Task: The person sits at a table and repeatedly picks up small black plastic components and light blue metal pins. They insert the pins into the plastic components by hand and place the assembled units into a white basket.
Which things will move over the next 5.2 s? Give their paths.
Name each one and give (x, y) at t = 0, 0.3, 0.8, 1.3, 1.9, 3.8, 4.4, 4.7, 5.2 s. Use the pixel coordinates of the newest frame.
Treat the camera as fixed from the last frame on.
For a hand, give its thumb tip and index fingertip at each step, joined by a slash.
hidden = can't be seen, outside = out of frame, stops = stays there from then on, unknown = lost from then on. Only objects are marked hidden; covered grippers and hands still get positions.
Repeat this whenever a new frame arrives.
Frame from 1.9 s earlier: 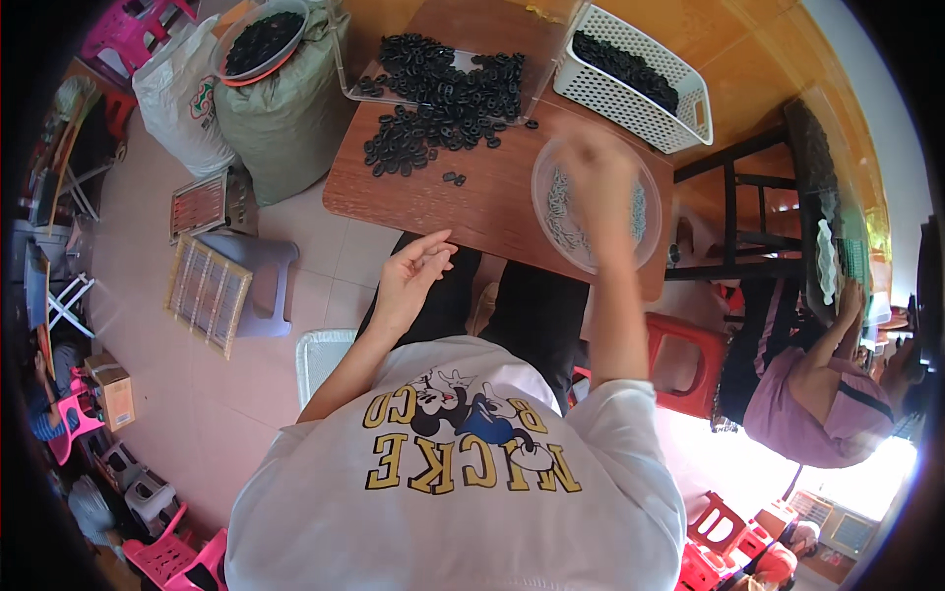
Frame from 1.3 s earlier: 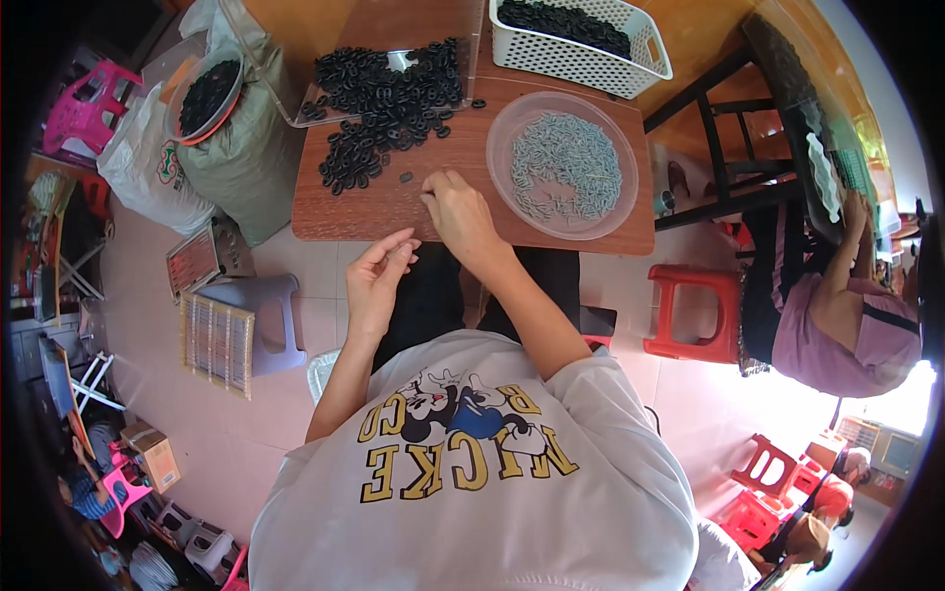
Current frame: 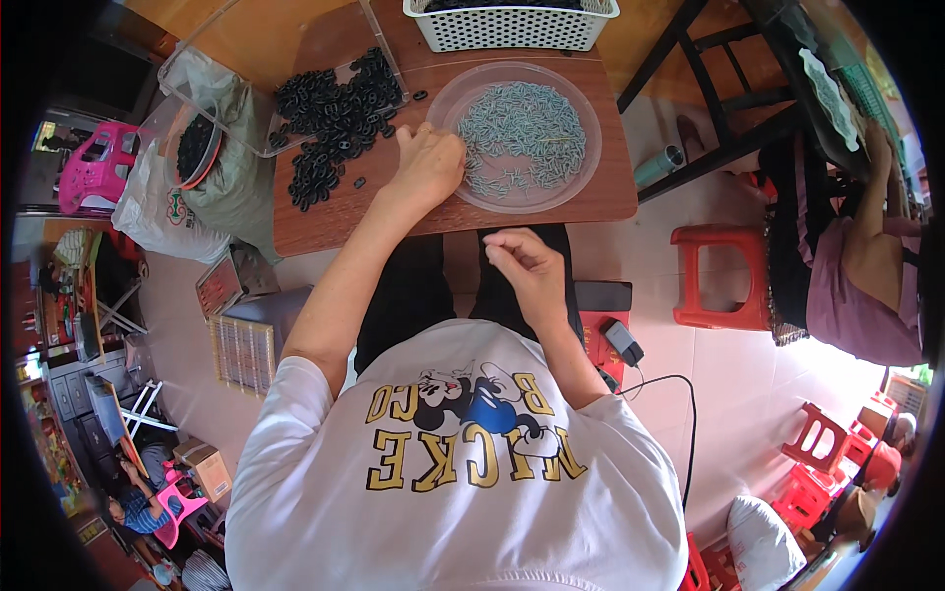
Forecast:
small black plastic insert: hidden (496, 211) (422, 219) (422, 223) (425, 225) (427, 214) (416, 214) stops
black oval plastic shell: hidden hidden hidden hidden hidden (394, 171) (416, 194) stops
light blue metal pin: hidden (468, 200) (418, 221) (422, 225) (425, 230) (422, 213) (414, 215) (415, 214) hidden
left hand: (456, 164)/(456, 158) (452, 187)/(456, 181) (401, 215)/(405, 204) (405, 220)/(406, 203) (410, 224)/(409, 206) (395, 178)/(395, 159) (398, 201)/(403, 188) (402, 204)/(406, 190) (406, 209)/(408, 195)
right hand: (492, 251)/(489, 240) (496, 218)/(498, 201) (432, 224)/(432, 195) (431, 226)/(440, 198) (435, 228)/(441, 207) (436, 218)/(433, 209) (424, 215)/(424, 209) stops

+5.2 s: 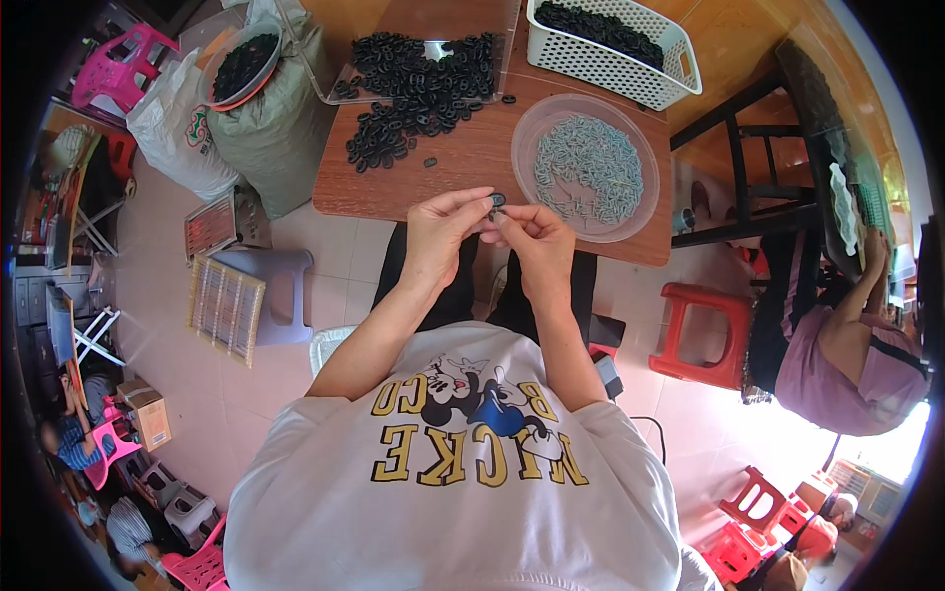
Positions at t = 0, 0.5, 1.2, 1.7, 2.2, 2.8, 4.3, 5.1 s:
small black plastic insert: (430, 163) (430, 163) (430, 163) (430, 163) (430, 163) (430, 163) (544, 271) hidden
left hand: (484, 204)/(487, 191) (489, 223)/(493, 198) (485, 226)/(493, 203) (478, 228)/(489, 208) (472, 216)/(472, 181) (395, 208)/(395, 190) (552, 180)/(554, 176) (559, 169)/(563, 165)
right hand: (500, 216)/(501, 212) (501, 219)/(501, 194) (504, 226)/(502, 203) (499, 231)/(499, 210) (507, 209)/(508, 192) (487, 125)/(491, 117) (549, 282)/(542, 268) (542, 278)/(536, 265)

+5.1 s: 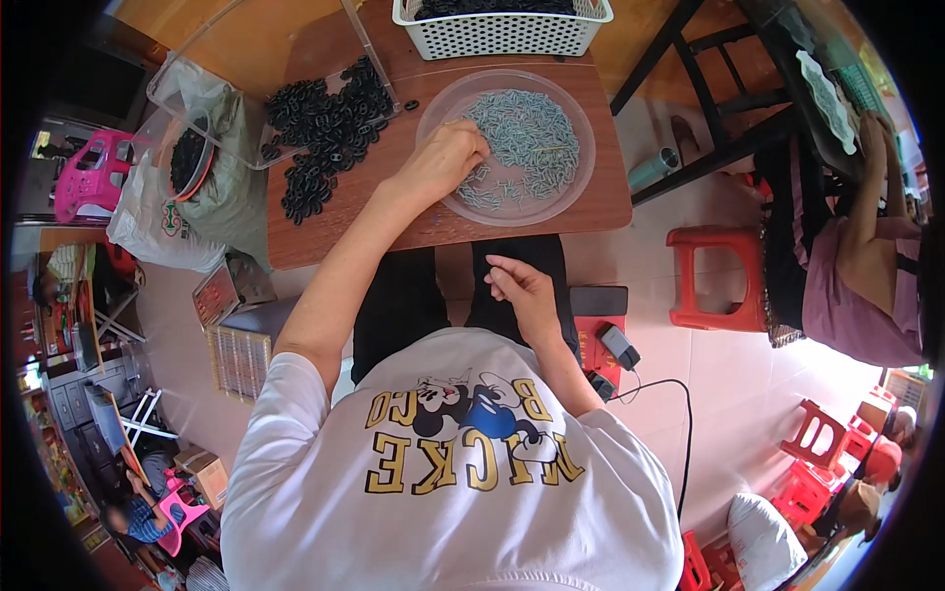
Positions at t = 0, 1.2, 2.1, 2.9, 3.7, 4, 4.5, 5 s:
small black plastic insert: hidden hidden hidden hidden (384, 203) (364, 223) (383, 215) (366, 233)
left hand: (478, 158)/(481, 152) (456, 149)/(457, 139) (339, 227)/(342, 223) (368, 273)/(370, 269) (355, 238)/(357, 232) stops
right hand: (496, 273)/(489, 260) (494, 271)/(489, 262) (457, 245)/(449, 239) (446, 306)/(445, 298) (403, 208)/(400, 197) (378, 220)/(377, 209) (396, 215)/(389, 204) (378, 236)/(375, 222)

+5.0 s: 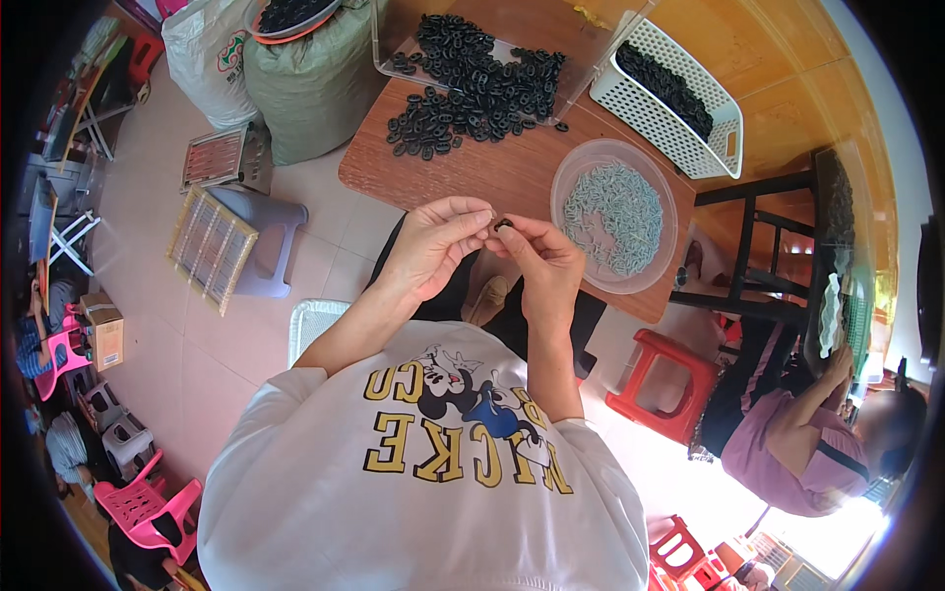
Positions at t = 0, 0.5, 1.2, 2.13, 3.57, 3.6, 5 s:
light blue metal pin: (495, 219) (495, 223) (492, 226) (497, 231) (513, 228) (512, 229) hidden
left hand: (478, 215)/(484, 207) (482, 222)/(484, 211) (481, 222)/(485, 196) (443, 177)/(441, 165) (490, 221)/(504, 201) (490, 223)/(505, 203) (493, 246)/(506, 226)
right hand: (506, 232)/(506, 216) (504, 235)/(503, 219) (498, 236)/(499, 224) (508, 241)/(506, 232) (522, 239)/(522, 229) (521, 239)/(522, 228) (507, 249)/(513, 223)

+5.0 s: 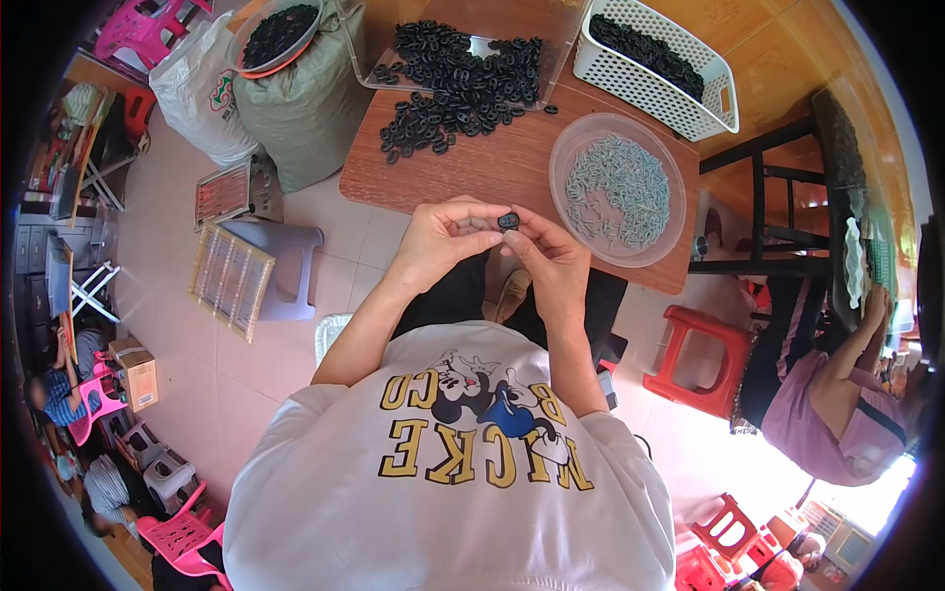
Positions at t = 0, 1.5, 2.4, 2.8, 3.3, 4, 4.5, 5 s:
small black plastic insert: hidden hidden (456, 140) (457, 207) (540, 286) (581, 281) (567, 244) (535, 240)
black oval plastic shell: (508, 220) (746, 66) hidden hidden hidden hidden hidden hidden
light blue metal pin: hidden hidden hidden hidden hidden (611, 195) (554, 235) (530, 238)
left hand: (496, 235)/(506, 213) (469, 229)/(473, 202) (443, 247)/(451, 231) (449, 213)/(454, 199) (585, 206)/(586, 198) (603, 197)/(602, 192) (539, 230)/(546, 223) (517, 234)/(522, 221)
right hand: (510, 236)/(514, 210) (736, 72)/(747, 64) (460, 143)/(465, 135) (471, 218)/(473, 206) (538, 292)/(540, 284) (581, 287)/(583, 278) (570, 254)/(570, 236) (539, 248)/(541, 235)

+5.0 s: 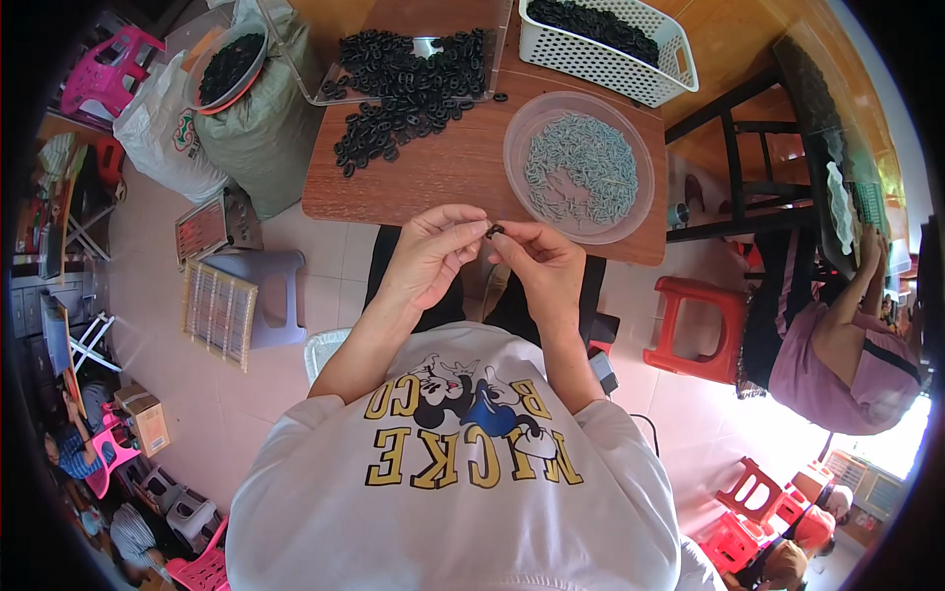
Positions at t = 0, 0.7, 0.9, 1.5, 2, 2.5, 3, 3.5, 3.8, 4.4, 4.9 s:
small black plastic insert: (495, 230) (492, 233) (487, 237) (480, 238) (479, 225) (484, 209) (483, 211) (471, 222) (471, 223) (475, 220) hidden
black oval plastic shell: hidden hidden hidden (370, 154) (401, 170) (453, 196) (469, 208) (462, 202) (465, 206) (473, 216) (474, 222)
light blue metal pin: (489, 229) (487, 235) (482, 238) (472, 237) (470, 221) (478, 206) (471, 212) (464, 218) (465, 221) hidden hidden
left hand: (475, 228)/(479, 213) (477, 233)/(481, 218) (473, 234)/(475, 217) (375, 159)/(366, 145) (399, 176)/(402, 162) (446, 205)/(453, 186) (457, 213)/(462, 198) (448, 211)/(455, 198) (453, 215)/(455, 200) (464, 233)/(465, 210) (461, 237)/(462, 213)
right hand: (500, 238)/(500, 225) (495, 243)/(496, 232) (492, 244)/(492, 235) (484, 244)/(485, 237) (485, 230)/(484, 221) (493, 213)/(490, 199) (491, 212)/(486, 204) (480, 223)/(477, 217) (480, 225)/(477, 218) (481, 228)/(482, 197) (479, 233)/(476, 209)

